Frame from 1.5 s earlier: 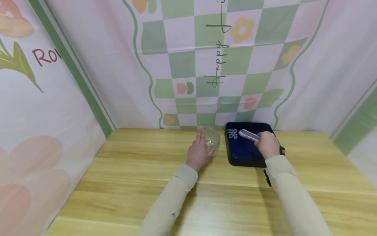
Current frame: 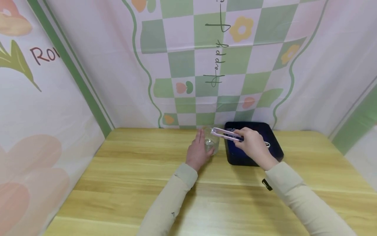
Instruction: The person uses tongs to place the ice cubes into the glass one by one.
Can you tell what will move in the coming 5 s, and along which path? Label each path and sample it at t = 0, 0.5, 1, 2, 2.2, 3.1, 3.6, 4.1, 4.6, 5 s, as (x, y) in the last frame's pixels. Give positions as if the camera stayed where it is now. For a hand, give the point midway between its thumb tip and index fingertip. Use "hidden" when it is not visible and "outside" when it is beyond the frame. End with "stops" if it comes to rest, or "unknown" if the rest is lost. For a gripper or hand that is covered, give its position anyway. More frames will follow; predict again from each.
pink and purple tongs: (229, 135) (227, 140) (227, 140) (236, 131) (240, 130) (246, 137) stops
right hand: (243, 137) (239, 141) (239, 142) (249, 134) (254, 133) (259, 139) (257, 142) stops

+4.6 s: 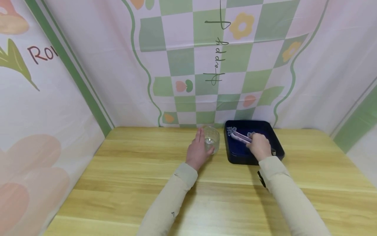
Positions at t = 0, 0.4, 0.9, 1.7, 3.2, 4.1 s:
pink and purple tongs: (243, 138) (245, 138) (247, 137) (245, 130) (227, 136) (243, 127)
clear ice cube: (233, 134) (234, 134) (235, 133) (230, 126) (210, 140) hidden
right hand: (255, 141) (257, 141) (260, 140) (258, 133) (239, 137) (256, 129)

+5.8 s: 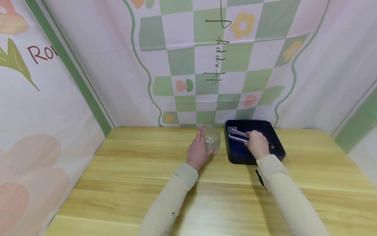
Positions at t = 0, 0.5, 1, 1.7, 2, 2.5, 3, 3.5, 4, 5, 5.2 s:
pink and purple tongs: (240, 136) (240, 136) (241, 138) (246, 136) (249, 133) (244, 127) (232, 129) (226, 134) (225, 135) (238, 127) (241, 128)
clear ice cube: (230, 134) (230, 134) (230, 134) (233, 132) (235, 129) (228, 124) (216, 126) (210, 131) hidden hidden hidden
right hand: (254, 138) (253, 139) (253, 140) (259, 137) (262, 135) (258, 130) (246, 131) (239, 135) (238, 137) (251, 130) (255, 131)

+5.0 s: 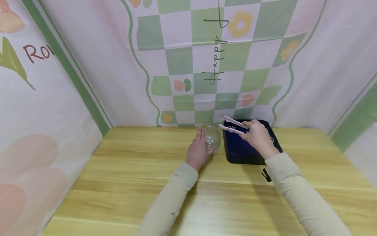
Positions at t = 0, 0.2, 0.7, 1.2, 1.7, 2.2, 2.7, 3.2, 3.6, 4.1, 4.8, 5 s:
pink and purple tongs: (236, 127) (239, 127) (245, 132) (243, 134) (240, 134) (239, 135) (238, 136) (240, 135) (245, 134) (249, 131) (237, 129) (232, 131)
clear ice cube: hidden hidden hidden hidden (228, 132) (228, 132) (228, 132) (228, 132) (232, 130) (235, 126) (221, 125) (217, 127)
right hand: (249, 129) (253, 130) (258, 134) (257, 137) (254, 137) (252, 137) (251, 138) (252, 138) (258, 137) (262, 134) (250, 132) (246, 133)

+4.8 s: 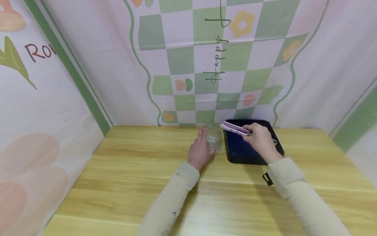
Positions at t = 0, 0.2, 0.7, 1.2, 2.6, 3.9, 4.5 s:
pink and purple tongs: (238, 129) (234, 131) (229, 134) (228, 135) (253, 127) (255, 137) (255, 138)
clear ice cube: (222, 125) (218, 127) (214, 131) hidden hidden hidden hidden
right hand: (251, 132) (247, 133) (242, 137) (242, 137) (265, 130) (268, 142) (268, 143)

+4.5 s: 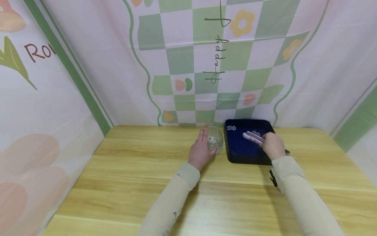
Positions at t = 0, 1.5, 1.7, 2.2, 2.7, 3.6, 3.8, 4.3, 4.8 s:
pink and purple tongs: (256, 138) (254, 132) (251, 131) (236, 130) (229, 135) (230, 132) (235, 127) (252, 124) (263, 132)
clear ice cube: (245, 134) (240, 127) (236, 126) (220, 126) (213, 131) hidden hidden hidden hidden
right hand: (269, 143) (267, 135) (263, 135) (249, 133) (242, 138) (244, 135) (248, 131) (264, 129) (276, 138)

